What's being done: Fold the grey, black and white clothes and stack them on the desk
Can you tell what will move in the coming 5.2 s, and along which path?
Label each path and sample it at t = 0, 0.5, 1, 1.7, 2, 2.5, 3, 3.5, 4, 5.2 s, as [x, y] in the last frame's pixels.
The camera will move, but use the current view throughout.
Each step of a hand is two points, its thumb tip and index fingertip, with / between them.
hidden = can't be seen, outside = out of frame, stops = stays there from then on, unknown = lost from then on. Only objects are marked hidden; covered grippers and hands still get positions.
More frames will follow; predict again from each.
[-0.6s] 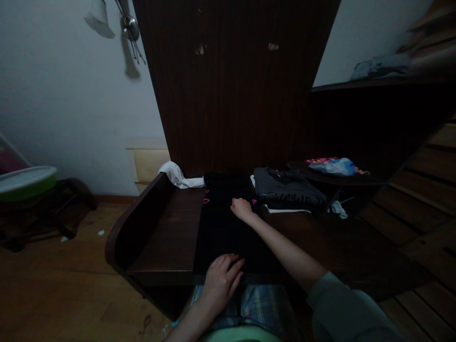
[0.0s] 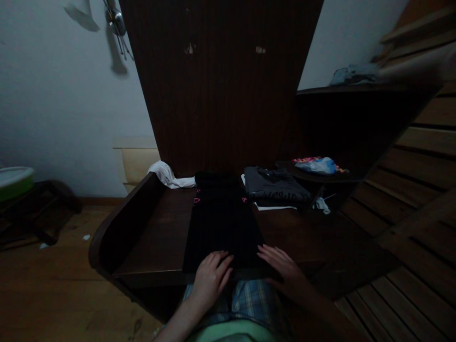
black T-shirt with pink lettering: [222, 226] [225, 229] [230, 254] [224, 222] [224, 218] [223, 218] [223, 217] [223, 216] [222, 216] [225, 227]
left hand: [229, 270]/[235, 257] [191, 272]/[203, 259] [186, 324]/[196, 317] [199, 221]/[199, 219] [198, 209]/[197, 204] [193, 209]/[191, 209] [191, 209]/[195, 212] [192, 207]/[197, 202] [192, 210]/[196, 206] [195, 228]/[196, 226]
right hand: [265, 280]/[256, 256] [262, 266]/[249, 260] [287, 312]/[273, 317] [251, 223]/[246, 220] [247, 209]/[245, 206] [256, 214]/[255, 214] [259, 210]/[249, 208] [252, 206]/[248, 201] [251, 206]/[247, 207] [256, 225]/[256, 224]

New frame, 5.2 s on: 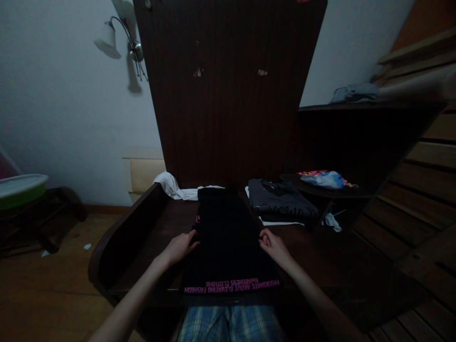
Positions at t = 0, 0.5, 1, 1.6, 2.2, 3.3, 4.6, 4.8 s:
black T-shirt with pink lettering: [228, 242] [224, 243] [225, 243] [231, 258] [231, 260] [231, 254] [225, 256] [232, 242]
left hand: [197, 242]/[199, 240] [198, 194]/[198, 188] [206, 181]/[207, 179] [194, 282]/[199, 278] [188, 264]/[196, 264] [200, 213]/[200, 219] [183, 249]/[182, 234] [193, 286]/[197, 288]
right hand: [261, 241]/[261, 240] [262, 240]/[261, 242] [251, 254]/[242, 242] [255, 247]/[251, 242] [267, 253]/[266, 245] [272, 265]/[265, 259] [260, 228]/[250, 223] [234, 196]/[225, 193]

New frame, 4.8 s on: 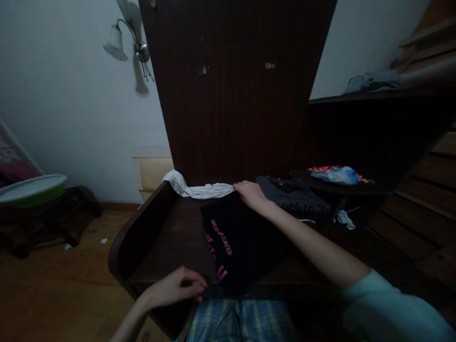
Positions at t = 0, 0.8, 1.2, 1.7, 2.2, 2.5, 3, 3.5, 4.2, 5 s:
black T-shirt with pink lettering: [241, 237] [235, 243] [227, 232] [229, 231] stops
left hand: [204, 277]/[208, 279] [204, 234]/[201, 235] [198, 230]/[195, 234] [196, 230]/[195, 225] [196, 234]/[195, 226] [198, 243]/[197, 231] [199, 244]/[196, 232] [198, 242]/[193, 232] [198, 243]/[196, 235] [193, 240]/[188, 231]
right hand: [242, 192]/[233, 189] [257, 245]/[255, 232] [251, 227]/[248, 217] [267, 241]/[268, 251] [264, 248]/[268, 256] [272, 243]/[275, 244] [270, 249]/[267, 236] [271, 245]/[273, 239] [272, 250]/[268, 238] [279, 246]/[290, 249]

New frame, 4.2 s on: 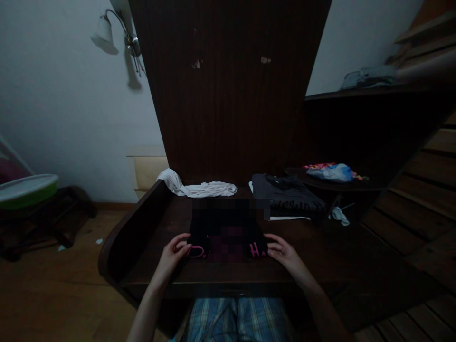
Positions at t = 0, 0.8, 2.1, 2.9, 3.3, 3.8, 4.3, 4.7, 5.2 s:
black T-shirt with pink lettering: [226, 234] [226, 234] [228, 236] [227, 246] [226, 246] [228, 242] stops
left hand: [192, 245]/[190, 236] [187, 242]/[182, 232] [189, 243]/[189, 236] [190, 243]/[189, 238] [189, 236]/[187, 232] [194, 228]/[187, 226] [201, 211]/[197, 210] [196, 208]/[195, 209] [195, 207]/[194, 208]
right hand: [267, 250]/[264, 237] [274, 245]/[285, 248] [268, 246]/[275, 243] [265, 242]/[266, 234] [265, 236]/[266, 232] [259, 227]/[264, 221] [253, 218]/[256, 213] stops

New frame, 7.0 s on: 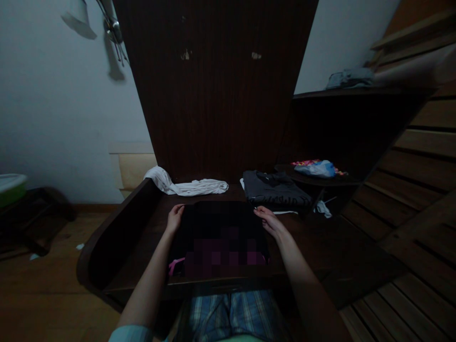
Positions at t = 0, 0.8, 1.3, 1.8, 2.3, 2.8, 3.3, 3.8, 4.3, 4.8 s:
left hand: [186, 205]/[185, 206] [185, 226]/[181, 219] [184, 225]/[181, 220] [183, 224]/[181, 219] [182, 224]/[181, 215] [178, 227]/[172, 220] [180, 269]/[179, 241] [179, 265]/[174, 240] [179, 257]/[178, 242] [189, 243]/[191, 232]
right hand: [253, 212]/[258, 214] [255, 233]/[262, 229] [262, 227]/[270, 224] [253, 214]/[259, 218] [253, 213]/[258, 214] [258, 221]/[256, 216] [266, 263]/[259, 238] [264, 256]/[262, 235] [267, 249]/[266, 237] [261, 234]/[257, 230]

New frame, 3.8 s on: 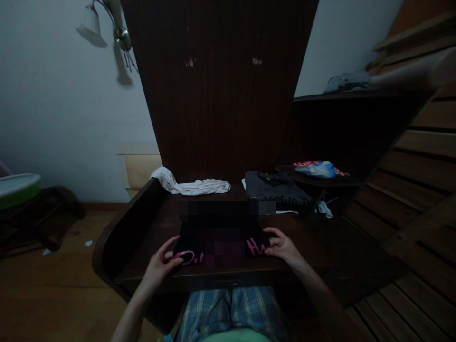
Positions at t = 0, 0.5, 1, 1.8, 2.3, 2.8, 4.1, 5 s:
black T-shirt with pink lettering: [222, 239] [223, 239] [223, 239] [221, 233] [221, 233] [221, 233] [222, 236] [260, 183]
left hand: [184, 258]/[179, 236] [184, 251]/[183, 238] [193, 238]/[195, 228] [210, 230]/[201, 220] [206, 215]/[204, 208] unknown
right hand: [264, 252]/[263, 232] [266, 245]/[266, 235] [261, 231]/[257, 227] [229, 223]/[236, 221] [232, 216]/[237, 208] [229, 217]/[236, 208] [254, 230]/[255, 220] [287, 176]/[280, 166]

